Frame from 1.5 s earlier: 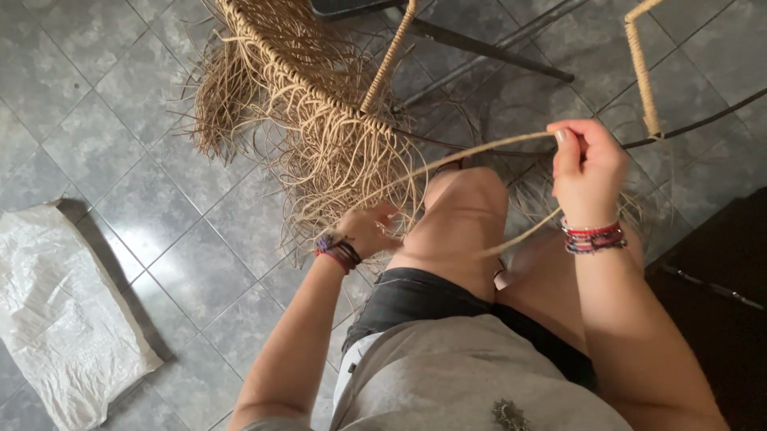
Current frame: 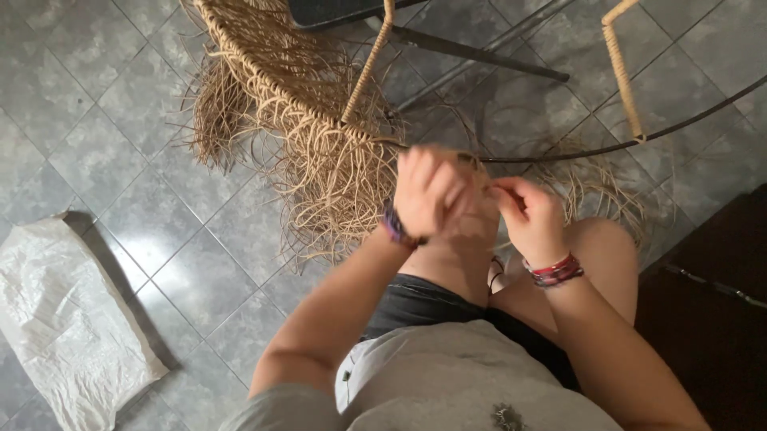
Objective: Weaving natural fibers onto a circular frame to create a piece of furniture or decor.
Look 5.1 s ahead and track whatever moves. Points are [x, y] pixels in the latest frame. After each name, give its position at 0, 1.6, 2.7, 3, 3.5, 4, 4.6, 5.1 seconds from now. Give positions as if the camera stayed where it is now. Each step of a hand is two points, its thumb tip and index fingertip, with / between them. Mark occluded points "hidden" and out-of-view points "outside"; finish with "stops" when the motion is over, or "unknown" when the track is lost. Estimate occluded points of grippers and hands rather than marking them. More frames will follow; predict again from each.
tan fiber strand: [482, 180] [467, 182] [446, 179] [442, 181] [430, 181] [430, 180] [430, 176] [414, 162]
left hand: [481, 179]/[471, 167] [473, 297]/[463, 307] [455, 214]/[459, 203] [415, 255]/[420, 253] [403, 220]/[397, 211] [382, 97]/[389, 136] [371, 52]/[383, 91] [402, 213]/[402, 239]
right hand: [494, 186]/[492, 186] [478, 184]/[476, 186] [446, 180]/[442, 189] [443, 180]/[437, 180] [431, 183]/[421, 184] [439, 181]/[433, 180] [439, 201]/[423, 221] [445, 178]/[438, 153]

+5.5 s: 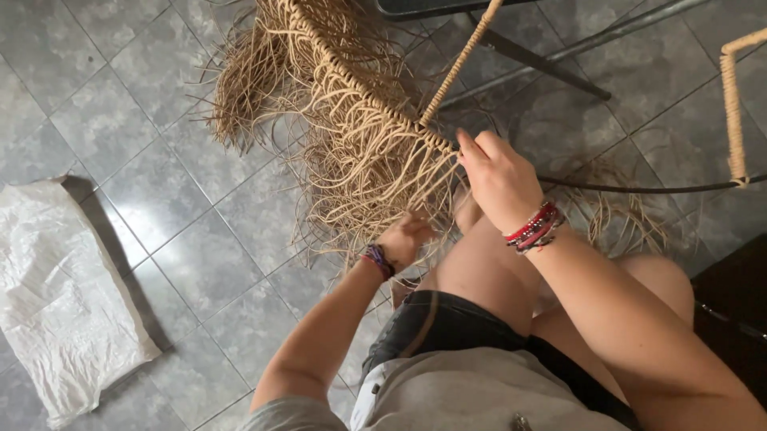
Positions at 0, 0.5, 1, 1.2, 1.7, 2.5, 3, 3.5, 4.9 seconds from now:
tan fiber strand: hidden hidden hidden hidden hidden [687, 216] outside outside outside
left hand: [423, 237]/[434, 237] [429, 245]/[429, 235] [689, 318]/[697, 314] [759, 309]/outside [696, 211]/[689, 203] [678, 226]/[672, 224] [762, 302]/[762, 346] outside/[743, 394] outside
right hand: [461, 162]/[458, 137] [472, 178]/[467, 146] [684, 289]/[688, 263] [726, 306]/[741, 278] [610, 245]/[611, 245] [681, 228]/[686, 226] outside outside outside

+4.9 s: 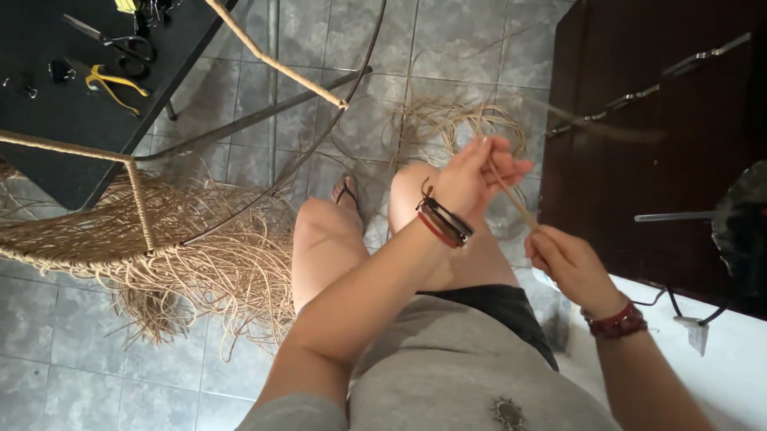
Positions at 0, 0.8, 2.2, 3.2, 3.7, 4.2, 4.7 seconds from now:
tan fiber strand: [515, 201] [561, 275] [456, 181] [367, 233] [354, 260] [360, 262] [334, 274]
left hand: [488, 138]/[506, 139] [482, 175]/[494, 186] [466, 196]/[488, 188] [330, 266]/[326, 261] [341, 271]/[323, 253] [371, 273]/[341, 250] [320, 282]/[292, 259]
right hand: [533, 233]/[522, 250] [561, 207]/[558, 227] [461, 211]/[469, 248] [420, 224]/[418, 220] [371, 252]/[385, 251] [368, 258]/[378, 256] [349, 265]/[363, 260]

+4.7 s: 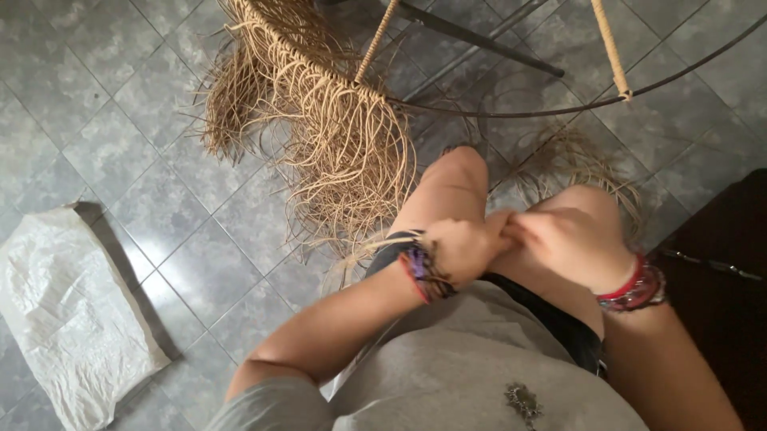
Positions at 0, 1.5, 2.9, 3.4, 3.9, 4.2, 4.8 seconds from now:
tan fiber strand: [503, 233] [486, 177] [475, 144] [452, 151] [454, 158] [444, 159] [416, 156]
left hand: [494, 231]/[491, 194] [382, 183]/[389, 152] [471, 121]/[462, 109] [447, 181]/[452, 197] [446, 251]/[437, 260] [441, 234]/[428, 238] [407, 220]/[406, 219]
right hand: [516, 235]/[526, 240] [534, 164]/[515, 164] [483, 149]/[480, 146] [466, 152]/[464, 149] [462, 153]/[461, 156] [450, 150]/[446, 151] [418, 145]/[413, 145]

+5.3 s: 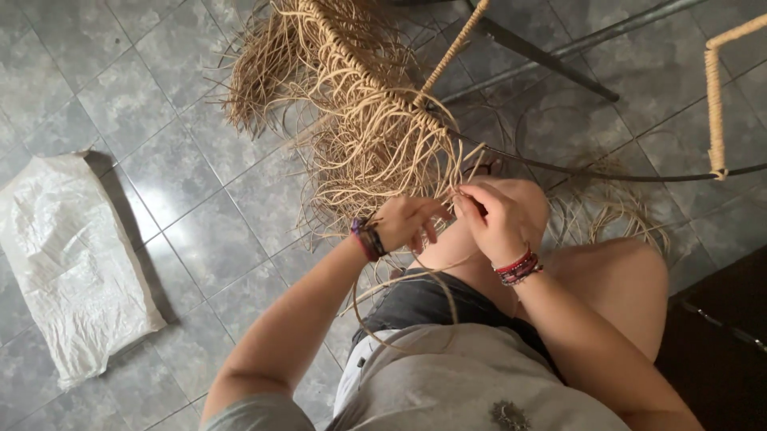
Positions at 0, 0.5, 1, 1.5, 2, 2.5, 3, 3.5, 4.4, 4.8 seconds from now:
tan fiber strand: [455, 189] [453, 178] [453, 173] [455, 162] [461, 171] [466, 160] [461, 170] [458, 161] [436, 147] [434, 150]
left hand: [434, 203]/[443, 216] [433, 208]/[426, 210] [448, 192]/[456, 182] [397, 217]/[392, 204] [446, 138]/[464, 151] [435, 38]/[437, 80] [427, 17]/[434, 60] [420, 167]/[420, 201] [435, 185]/[447, 180] [427, 161]/[414, 154]
right hand: [458, 189]/[458, 182] [465, 185]/[459, 182] [464, 181]/[459, 179] [465, 174]/[449, 175] [479, 175]/[474, 167] [474, 183]/[464, 191] [461, 201]/[458, 214] [442, 213]/[443, 214] [451, 134]/[451, 132] [452, 134]/[453, 134]

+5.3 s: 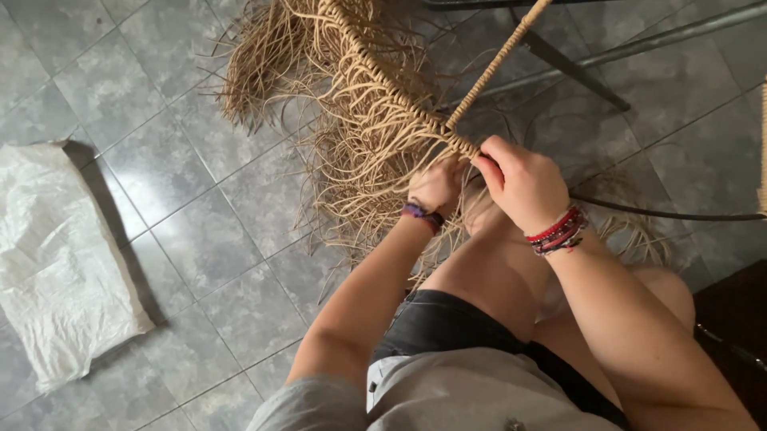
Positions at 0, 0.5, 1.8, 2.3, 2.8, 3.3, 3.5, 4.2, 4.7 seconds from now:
tan fiber strand: [470, 162] [498, 205] hidden hidden hidden hidden hidden hidden hidden
tan fiber strand: hidden hidden [595, 288] [643, 289] outside outside outside [717, 425] outside
left hand: [465, 172]/[459, 172] [497, 240]/[498, 225] [746, 262]/[750, 253] [747, 280]/[738, 278] outside/[754, 328] [737, 387]/[743, 381] [665, 361]/[649, 352] outside [701, 430]/[688, 415]
right hand: [478, 164]/[484, 156] [577, 214]/[584, 201] [593, 294]/[596, 305] [648, 294]/[652, 295] outside outside outside outside outside

